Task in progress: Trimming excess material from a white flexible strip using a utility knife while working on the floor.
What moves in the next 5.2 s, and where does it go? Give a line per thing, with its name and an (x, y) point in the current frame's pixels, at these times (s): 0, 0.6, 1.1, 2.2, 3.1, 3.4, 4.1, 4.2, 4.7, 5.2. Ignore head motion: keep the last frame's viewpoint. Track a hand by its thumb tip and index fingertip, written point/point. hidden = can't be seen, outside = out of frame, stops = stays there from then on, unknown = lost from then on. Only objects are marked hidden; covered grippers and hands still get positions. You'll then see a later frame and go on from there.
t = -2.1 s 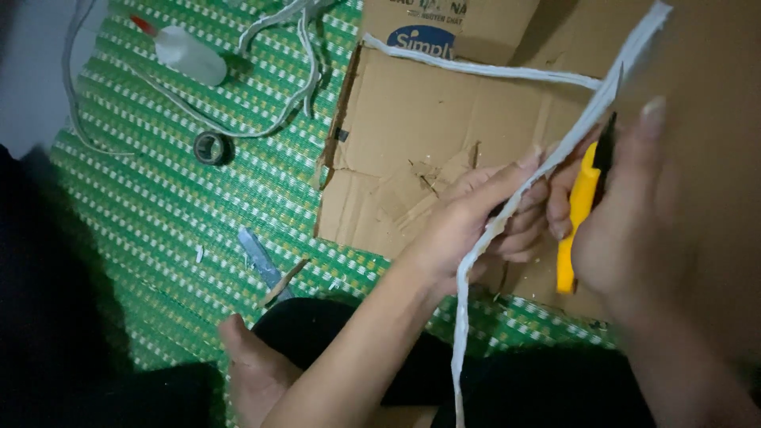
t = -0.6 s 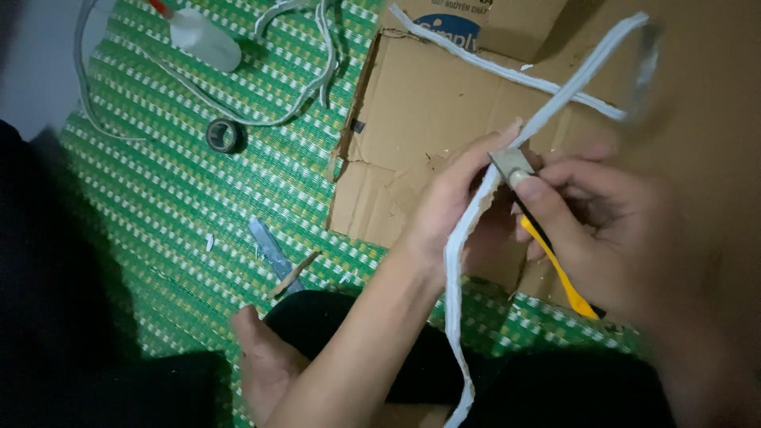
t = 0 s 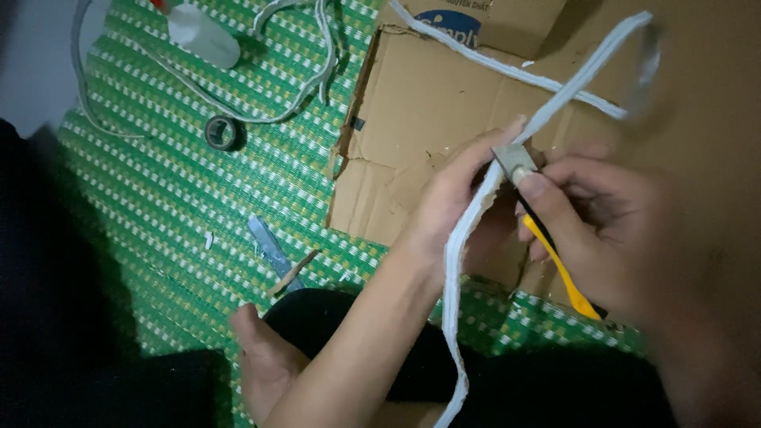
long white flexible strip: (518, 140) (512, 144) (511, 148) (509, 143) (512, 138) (513, 137) (506, 140) stops
yellow and black utility knife: (545, 235) (541, 244) (537, 247) (525, 244) (527, 249) (521, 253) (519, 244) (520, 244) (523, 256) (542, 209)
left hand: (506, 129)/(523, 175) (502, 127)/(534, 158) (502, 132)/(501, 171) (500, 127)/(485, 180) (502, 129)/(485, 173) (505, 127)/(488, 172) (496, 128)/(488, 172) (497, 128)/(484, 174) (498, 131)/(485, 172) (488, 126)/(500, 162)
right hand: (530, 192)/(525, 200) (520, 193)/(509, 200) (513, 203)/(502, 218) (508, 206)/(502, 210) (496, 223)/(490, 238) (493, 221)/(483, 227) (495, 215)/(492, 220) (495, 216)/(489, 225) (488, 227)/(483, 244) (483, 209)/(499, 209)

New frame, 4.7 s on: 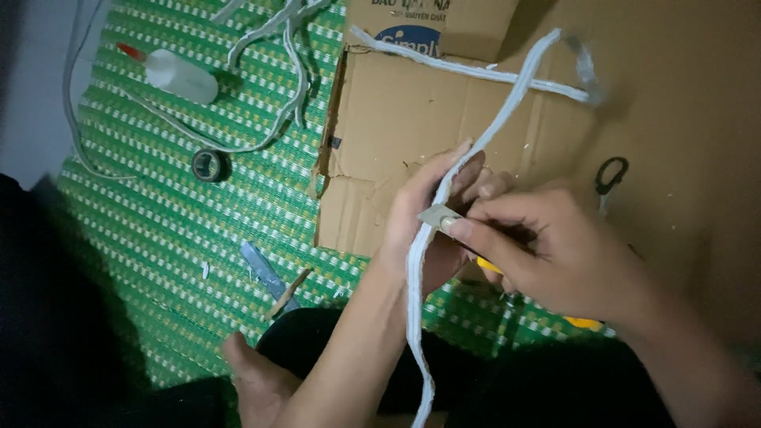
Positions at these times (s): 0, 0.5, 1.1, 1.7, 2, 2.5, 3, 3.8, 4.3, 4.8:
long white flexible strip: (465, 159) (467, 155) (461, 149) (453, 147) (458, 150) (458, 155) (457, 156) (459, 152) (452, 152) (452, 151)
yellow and black utility knife: (499, 266) (511, 220) (512, 212) (498, 215) (506, 219) (519, 211) (530, 217) (527, 237) (526, 226) (529, 229)
left hand: (461, 146)/(452, 187) (452, 141)/(469, 174) (444, 135)/(474, 165) (437, 137)/(458, 175) (443, 138)/(461, 176) (443, 138)/(477, 170) (448, 137)/(456, 186) (441, 136)/(468, 175) (433, 137)/(458, 174) (435, 139)/(451, 177)
right hand: (463, 241)/(461, 257) (453, 224)/(470, 222) (468, 206)/(482, 227) (481, 212)/(496, 211) (484, 217)/(491, 205) (482, 195)/(486, 201) (470, 211)/(476, 199) (465, 208)/(469, 206) (464, 206)/(466, 194) (467, 205)/(466, 202)

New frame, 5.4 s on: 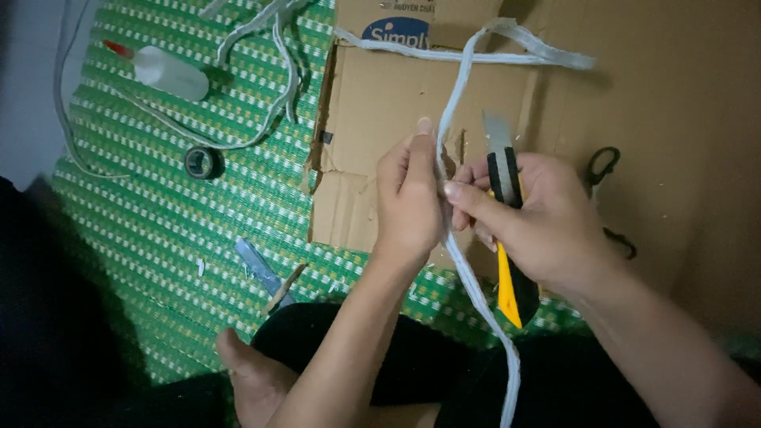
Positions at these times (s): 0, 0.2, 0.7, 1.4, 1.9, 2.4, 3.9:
long white flexible strip: (440, 145) (437, 145) (436, 143) (469, 163) (457, 156) (459, 156) (451, 159)
yellow and black utility knife: (508, 220) (505, 217) (526, 204) (506, 239) (499, 236) (503, 223) (494, 234)
left hand: (422, 133)/(443, 172) (418, 131)/(445, 167) (429, 124)/(434, 166) (455, 151)/(465, 190) (448, 139)/(446, 187) (446, 142)/(452, 180) (445, 142)/(439, 189)
right hand: (454, 199)/(451, 196) (452, 196)/(451, 193) (470, 187)/(467, 177) (475, 223)/(469, 240) (465, 217)/(464, 239) (465, 210)/(463, 232) (443, 223)/(449, 231)

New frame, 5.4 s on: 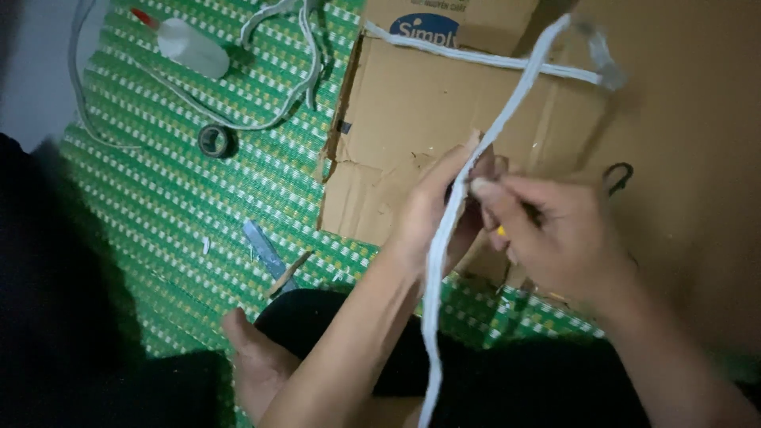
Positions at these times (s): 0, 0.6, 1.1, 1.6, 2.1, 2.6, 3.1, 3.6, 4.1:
long white flexible strip: (480, 150) (480, 151) (488, 149) (487, 153) (491, 158) (490, 159) (494, 152) (495, 155) (495, 158)
yellow and black utility knife: (517, 228) (519, 243) (493, 261) (504, 270) (515, 276) (515, 278) (505, 270) (509, 253) (509, 258)
left hand: (469, 138)/(477, 180) (473, 136)/(467, 184) (481, 131)/(479, 188) (476, 137)/(475, 188) (481, 140)/(481, 192) (479, 142)/(472, 198) (482, 135)/(528, 161) (484, 139)/(488, 188) (483, 143)/(487, 185)
right hand: (484, 201)/(480, 220) (507, 194)/(499, 237) (489, 196)/(475, 255) (480, 205)/(477, 253) (478, 209)/(484, 267) (480, 210)/(475, 261) (480, 217)/(487, 268) (494, 206)/(488, 237) (484, 213)/(486, 246)

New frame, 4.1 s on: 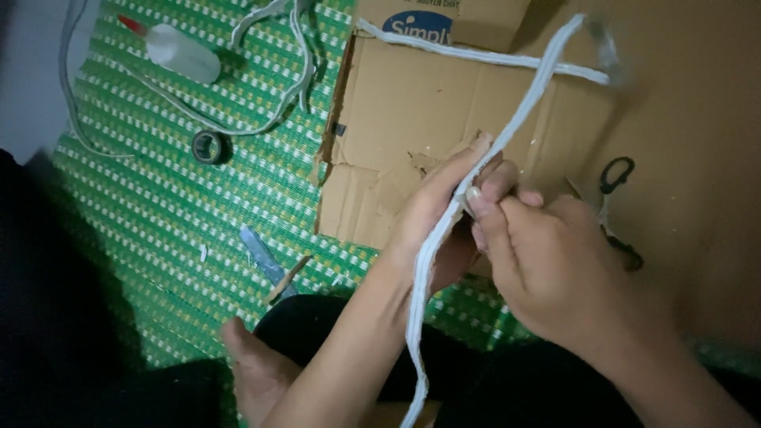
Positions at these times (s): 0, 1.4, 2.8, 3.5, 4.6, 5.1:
long white flexible strip: (490, 155) (492, 159) (484, 153) (462, 146) (486, 149) (497, 154)
yellow and black utility knife: (507, 256) (524, 278) (516, 278) (536, 232) (543, 216) (553, 219)
left hand: (477, 140)/(482, 182) (485, 145)/(478, 186) (472, 139)/(473, 182) (454, 130)/(507, 147) (480, 137)/(498, 162) (489, 139)/(491, 175)
right hand: (480, 211)/(483, 244) (476, 217)/(491, 266) (474, 207)/(485, 268) (463, 207)/(474, 191) (472, 195)/(480, 186) (479, 206)/(488, 197)

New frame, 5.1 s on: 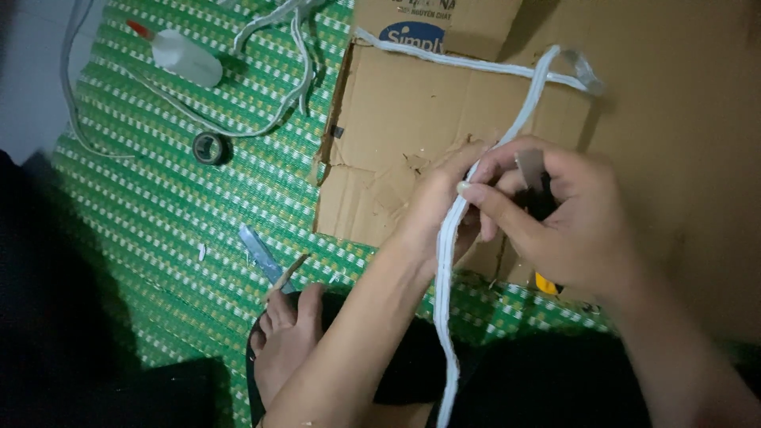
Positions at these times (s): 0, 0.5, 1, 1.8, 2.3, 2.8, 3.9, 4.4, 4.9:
long white flexible strip: (487, 156) (491, 154) (482, 154) (457, 144) (465, 142) (461, 140) (457, 145) (455, 146) (449, 144)
yellow and black utility knife: (540, 214) (542, 207) (532, 209) (533, 229) (533, 233) (524, 237) (511, 242) (503, 242) (544, 231)
left hand: (481, 143)/(483, 176) (488, 146)/(487, 178) (482, 146)/(496, 168) (450, 123)/(460, 160) (448, 127)/(472, 169) (444, 128)/(469, 164) (441, 130)/(468, 162) (439, 128)/(467, 157) (444, 120)/(460, 150)
right hand: (473, 203)/(481, 195) (479, 192)/(483, 183) (479, 188)/(482, 181) (465, 212)/(464, 196) (470, 190)/(469, 194) (470, 183)/(472, 186) (468, 185)/(463, 195) (468, 190)/(461, 193) (499, 178)/(491, 174)

